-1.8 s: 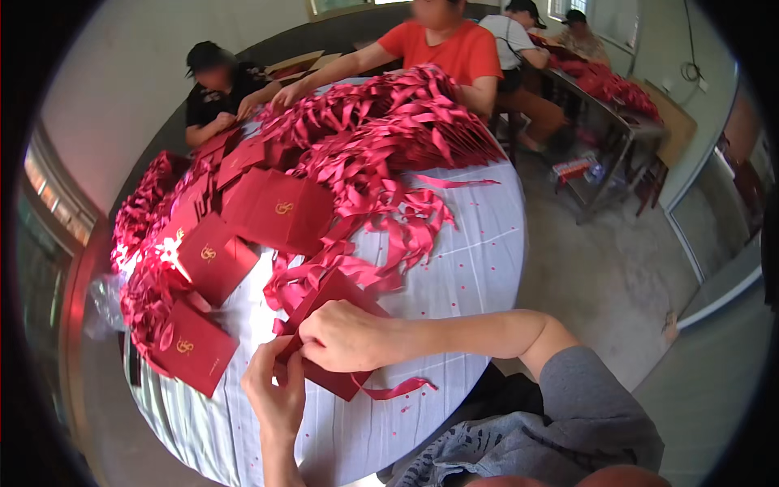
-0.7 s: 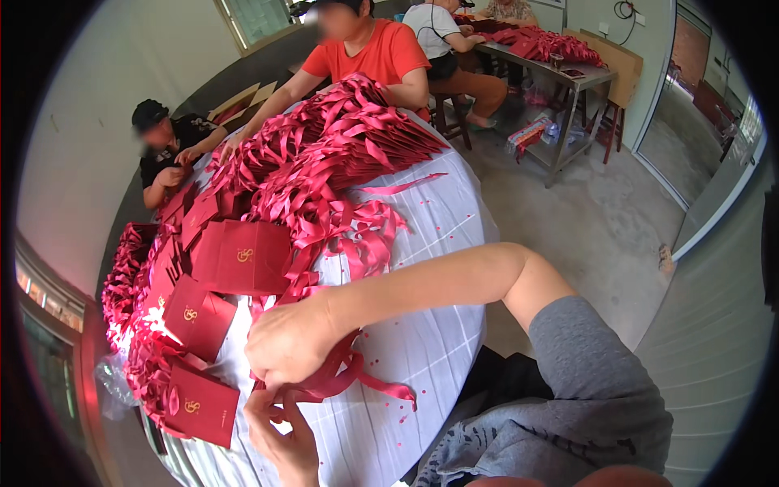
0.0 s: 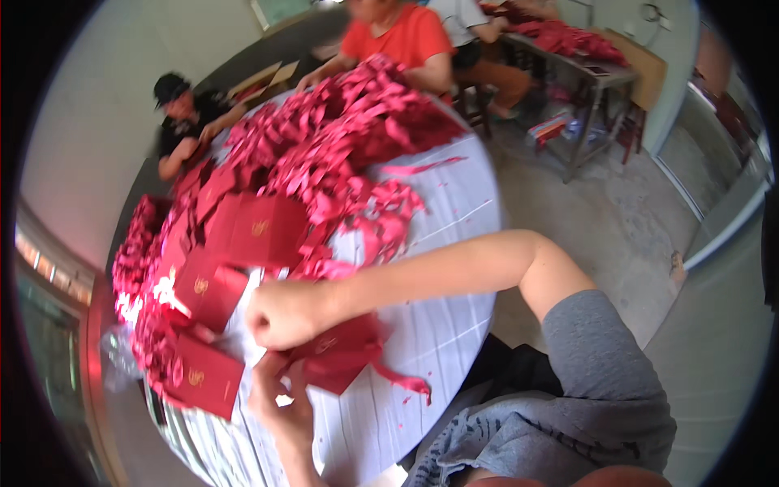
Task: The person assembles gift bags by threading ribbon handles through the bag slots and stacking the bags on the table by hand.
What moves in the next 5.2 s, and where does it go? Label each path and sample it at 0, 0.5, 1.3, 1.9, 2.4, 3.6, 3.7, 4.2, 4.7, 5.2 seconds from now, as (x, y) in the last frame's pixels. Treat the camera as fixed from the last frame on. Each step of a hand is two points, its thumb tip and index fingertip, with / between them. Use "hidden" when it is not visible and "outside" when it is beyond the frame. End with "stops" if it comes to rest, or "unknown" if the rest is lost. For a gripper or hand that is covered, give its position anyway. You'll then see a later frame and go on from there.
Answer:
red paper gift bag with gold logo: (335, 351) (329, 340) (283, 332) (285, 331) (277, 333) (289, 334) (290, 330) (296, 327) (302, 323) (301, 296)
pink-red satin ribbon handle: (371, 353) (314, 356) (291, 348) (297, 325) (279, 314) (277, 274) (278, 268) (295, 299) stops
left hand: (296, 363)/(281, 358) (305, 367)/(295, 345) (268, 355)/(257, 344) (261, 349)/(246, 337) (239, 354)/(234, 335) (251, 350)/(241, 340) (253, 350)/(241, 340) (257, 338)/(253, 334) (270, 315)/(265, 308) (270, 287)/(272, 273)
right hand: (265, 338)/(265, 341) (211, 315)/(218, 317) (305, 356)/(305, 342) (332, 284)/(314, 282) (334, 260)/(320, 260) (288, 239)/(278, 219) (288, 236)/(280, 217) (298, 244)/(274, 239) (297, 257)/(288, 266) (296, 276)/(298, 286)

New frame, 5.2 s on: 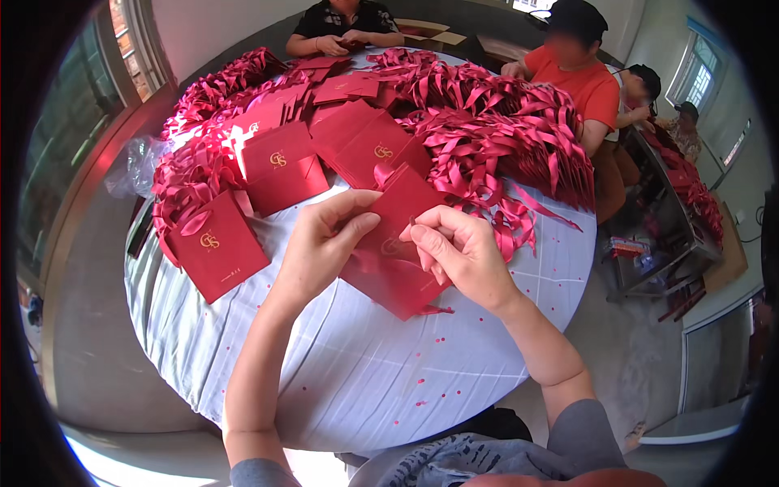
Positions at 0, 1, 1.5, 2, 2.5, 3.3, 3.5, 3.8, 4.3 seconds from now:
red paper gift bag with gold logo: (396, 247) (396, 261) (399, 271) (396, 268) (399, 277) (387, 286) (387, 285) (379, 293) (386, 305)
pink-red satin ribbon handle: (396, 247) (411, 275) (415, 279) (404, 257) (400, 258) (396, 265) (389, 262) (391, 252) (397, 265)
left hand: (372, 217)/(380, 204) (395, 255)/(412, 227) (398, 263)/(414, 239) (380, 255)/(392, 231) (386, 261)/(401, 240) (375, 277)/(383, 263) (375, 276)/(381, 262) (373, 261)/(378, 240) (381, 270)/(383, 243)
right hand: (417, 228)/(406, 237) (418, 242)/(415, 256) (421, 246)/(422, 254) (412, 256)/(417, 247) (405, 252)/(417, 237) (391, 253)/(384, 251) (393, 259)/(382, 257) (389, 241)/(386, 240) (395, 255)/(391, 250)

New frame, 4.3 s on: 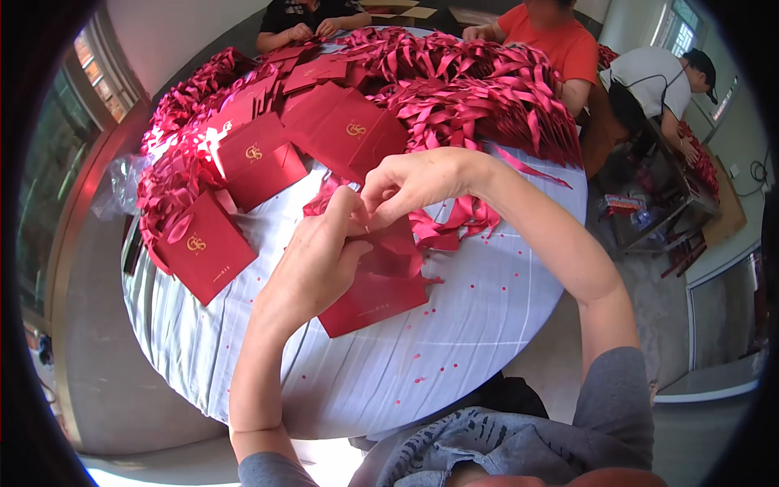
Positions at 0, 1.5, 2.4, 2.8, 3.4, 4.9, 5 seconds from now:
red paper gift bag with gold logo: (369, 282) (386, 272) (394, 272) (399, 270) (401, 274) (367, 250) (363, 258)
pink-red satin ribbon handle: (375, 241) (388, 185) (413, 184) (419, 185) (423, 191) (364, 217) (358, 223)
left hand: (359, 248)/(357, 220) (370, 251)/(370, 231) (381, 264)/(387, 246) (386, 269)/(391, 249) (387, 271)/(391, 254) (336, 219)/(353, 188) (338, 215)/(350, 188)
right hand: (372, 230)/(370, 227) (383, 198)/(372, 200) (426, 149)/(423, 147) (427, 143)/(433, 144) (434, 143)/(437, 132) (381, 201)/(382, 218) (378, 200)/(383, 223)

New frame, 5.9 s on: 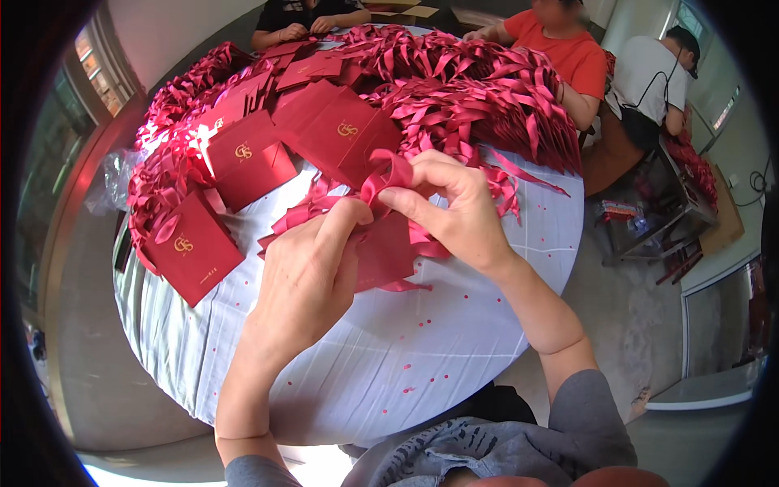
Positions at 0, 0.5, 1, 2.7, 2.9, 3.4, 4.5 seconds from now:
red paper gift bag with gold logo: (365, 252) (383, 249) (384, 251) (384, 248) (376, 256) (380, 269) (362, 305)
pink-red satin ribbon handle: (383, 177) (389, 180) (378, 186) (397, 177) (396, 188) (366, 214) (341, 284)
left hand: (341, 247)/(358, 220) (373, 244)/(372, 232) (368, 244)/(367, 234) (372, 242)/(370, 235) (367, 238)/(359, 216) (333, 239)/(333, 208) (342, 287)/(316, 253)
right hand: (389, 199)/(396, 192) (385, 179)/(393, 190) (377, 188)/(389, 220) (385, 191)/(352, 192) (375, 202)/(355, 204) (388, 187)/(370, 192) (329, 243)/(327, 236)

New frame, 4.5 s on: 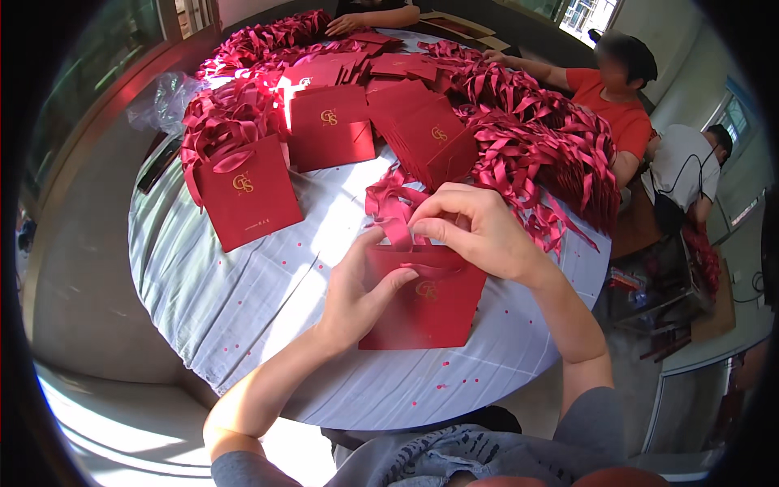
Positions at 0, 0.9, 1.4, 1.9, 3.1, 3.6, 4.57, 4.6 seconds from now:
red paper gift bag with gold logo: (421, 296) (424, 310) (421, 313) (426, 321) (249, 208) (262, 200) stops
pink-red satin ribbon handle: (426, 269) (419, 270) (420, 271) (433, 282) (224, 174) (241, 175) stops
red paper gift bag with gold logo: (426, 131) (426, 131) (426, 131) (426, 131) (426, 131) (426, 131) (440, 127) (441, 125)
left hand: (411, 274)/(390, 235) (411, 282)/(376, 217) (410, 281)/(379, 224) (414, 288)/(396, 240) (215, 194)/(177, 176) (366, 157)/(372, 147) (412, 121)/(406, 109) (407, 116)/(403, 103)
right hand: (423, 228)/(419, 221) (401, 237)/(403, 233) (394, 234)/(409, 237) (389, 217)/(384, 225) (456, 201)/(445, 197) (431, 258)/(432, 251) (419, 269)/(421, 263) (417, 267)/(419, 263)

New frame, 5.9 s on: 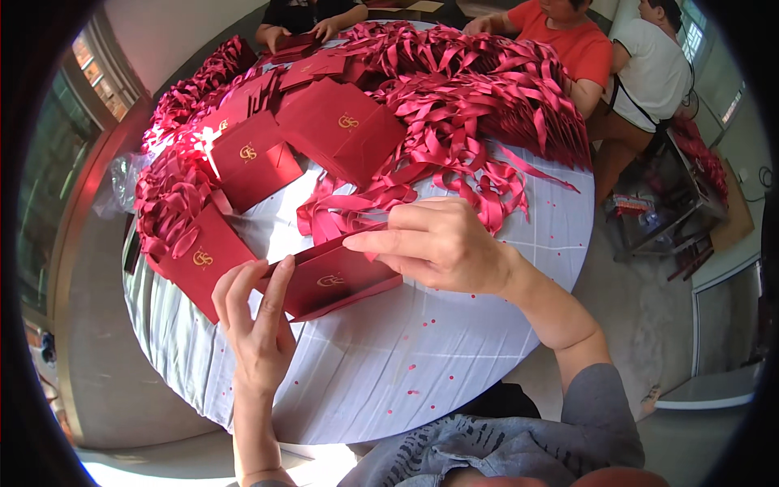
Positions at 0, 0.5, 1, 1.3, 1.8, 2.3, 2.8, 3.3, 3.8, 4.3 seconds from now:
red paper gift bag with gold logo: (335, 276) (331, 279) (279, 236) (279, 234) (323, 241) (338, 258) (337, 252) (335, 241) (330, 280) (316, 276)
pink-red satin ribbon handle: hidden hidden (440, 262) (431, 278) (413, 271) (369, 258) (370, 274) (362, 290) (339, 291) (396, 328)
left hand: (270, 301)/(287, 261) (276, 290)/(276, 271) (241, 258)/(234, 242) (236, 260)/(230, 241) (265, 268)/(270, 241) (296, 274)/(301, 249) (307, 281)/(299, 254) (311, 295)/(308, 266) (313, 303)/(309, 279) (317, 297)/(311, 284)
right hand: (384, 254)/(362, 244) (391, 246)/(359, 235) (445, 243)/(424, 232) (430, 284)/(423, 282) (409, 252)/(407, 242) (335, 262)/(333, 256) (329, 269)/(340, 264) (330, 280)/(345, 279) (337, 298)/(336, 274) (326, 272)/(342, 270)

